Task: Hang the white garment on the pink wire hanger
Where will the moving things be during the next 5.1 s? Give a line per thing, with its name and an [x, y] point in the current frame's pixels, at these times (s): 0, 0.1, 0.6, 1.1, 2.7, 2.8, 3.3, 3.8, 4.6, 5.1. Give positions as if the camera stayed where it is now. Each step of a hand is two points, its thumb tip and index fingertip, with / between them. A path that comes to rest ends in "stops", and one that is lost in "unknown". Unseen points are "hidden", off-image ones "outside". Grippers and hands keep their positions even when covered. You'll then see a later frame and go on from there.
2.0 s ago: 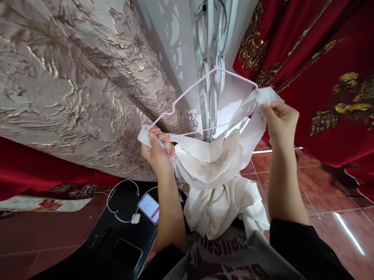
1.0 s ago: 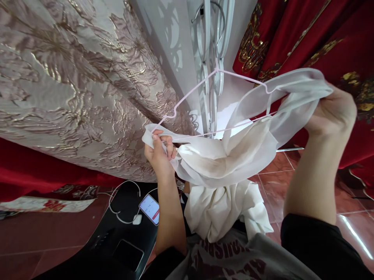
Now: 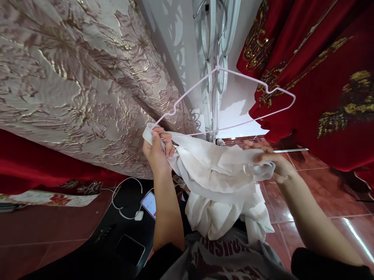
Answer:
white sleeveless garment: [219, 183] [219, 183] [220, 184] [219, 176] [224, 172] [224, 172] [217, 171] [215, 170] [216, 175] [218, 177]
left hand: [156, 129]/[163, 132] [156, 129]/[162, 132] [158, 129]/[164, 132] [157, 128]/[164, 132] [173, 105]/[169, 121] [175, 105]/[171, 122] [168, 106]/[162, 102] [191, 120]/[190, 124] [162, 134]/[171, 135] [161, 134]/[170, 138]

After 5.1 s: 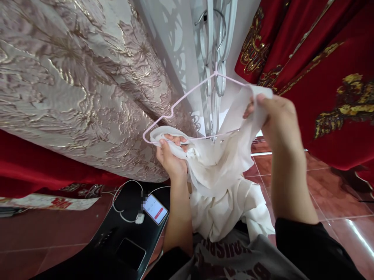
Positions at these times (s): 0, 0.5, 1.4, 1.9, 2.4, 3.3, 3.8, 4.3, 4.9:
white sleeveless garment: [219, 177] [225, 178] [218, 178] [227, 172] [220, 173] [215, 171] stops
left hand: [162, 137]/[171, 140] [168, 134]/[175, 138] [181, 109]/[185, 126] [171, 110]/[165, 126] [170, 108]/[163, 128] [179, 127]/[178, 122] [188, 121]/[192, 121] [190, 124]/[191, 118] [154, 139]/[155, 135]
right hand: [260, 94]/[257, 104] [282, 132]/[270, 135] [233, 128]/[228, 135] [294, 87]/[274, 89] [273, 85]/[246, 104] [215, 134]/[212, 134] stops

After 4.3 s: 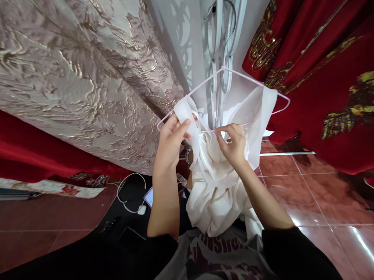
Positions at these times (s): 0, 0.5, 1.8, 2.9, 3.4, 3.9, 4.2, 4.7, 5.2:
white sleeveless garment: [217, 171] [216, 171] [221, 169] [214, 173] [225, 170] [220, 169] [218, 166] [218, 168] [216, 172]
pink wire hanger: [224, 70] [224, 70] [221, 71] [227, 69] [216, 71] [219, 70] [219, 68] [222, 69] [222, 70]
left hand: [193, 120]/[194, 114] [157, 133]/[159, 129] [178, 132]/[181, 138] [181, 102]/[186, 111] [174, 106]/[174, 112] [179, 108]/[176, 114] [176, 113]/[171, 106] [200, 134]/[183, 119] [188, 123]/[189, 121]
right hand: [219, 132]/[216, 133] [220, 132]/[217, 133] [318, 109]/[304, 116] [229, 130]/[232, 141] [286, 111]/[283, 108] unknown

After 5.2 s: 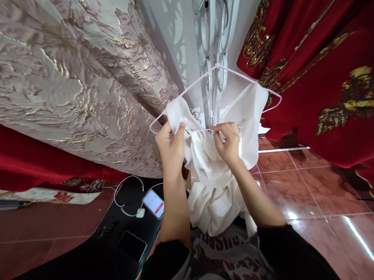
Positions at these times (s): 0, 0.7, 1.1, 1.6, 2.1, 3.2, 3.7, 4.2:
white sleeveless garment: [215, 171] [215, 172] [216, 172] [214, 175] [215, 172] [219, 178] [212, 176] [217, 176]
left hand: [185, 123]/[186, 121] [168, 122]/[172, 124] [163, 104]/[176, 106] [133, 133]/[136, 141] [172, 128]/[178, 132] [184, 131]/[188, 135] [144, 134]/[152, 131] [173, 107]/[173, 125]
right hand: [219, 133]/[210, 132] [218, 134]/[209, 132] [219, 134]/[210, 131] [218, 133]/[211, 132] [235, 132]/[231, 122] [243, 124]/[235, 129] [237, 123]/[246, 137] [234, 127]/[243, 140]

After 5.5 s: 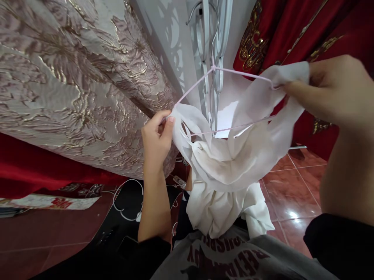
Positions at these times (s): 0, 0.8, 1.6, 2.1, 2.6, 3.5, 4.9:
white sleeveless garment: [227, 170] [214, 166] [215, 172] [213, 174] [217, 172] [217, 178] [214, 176]
left hand: [173, 118]/[175, 117] [182, 127]/[180, 122] [155, 117]/[160, 124] [163, 141]/[170, 137] [165, 136]/[172, 143] [171, 134]/[175, 141] [178, 135]/[171, 131]

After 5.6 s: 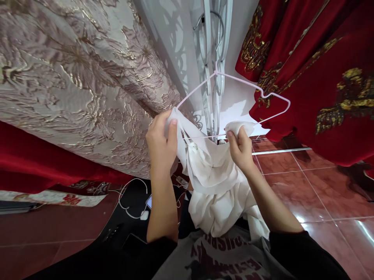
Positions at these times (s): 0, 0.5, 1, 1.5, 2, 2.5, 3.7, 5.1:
white sleeveless garment: [215, 175] [223, 171] [218, 168] [216, 164] [218, 168] [217, 171] [222, 168] [215, 175]
left hand: [175, 124]/[171, 115] [169, 114]/[173, 113] [168, 122]/[165, 111] [179, 119]/[176, 112] [187, 125]/[185, 127] [129, 129]/[140, 125] [167, 130]/[180, 141] unknown
right hand: [229, 133]/[227, 133] [300, 101]/[294, 95] [275, 83]/[272, 92] [214, 122]/[210, 117] [219, 130]/[213, 130] [221, 135]/[214, 136] [301, 96]/[308, 104] [229, 129]/[234, 130]

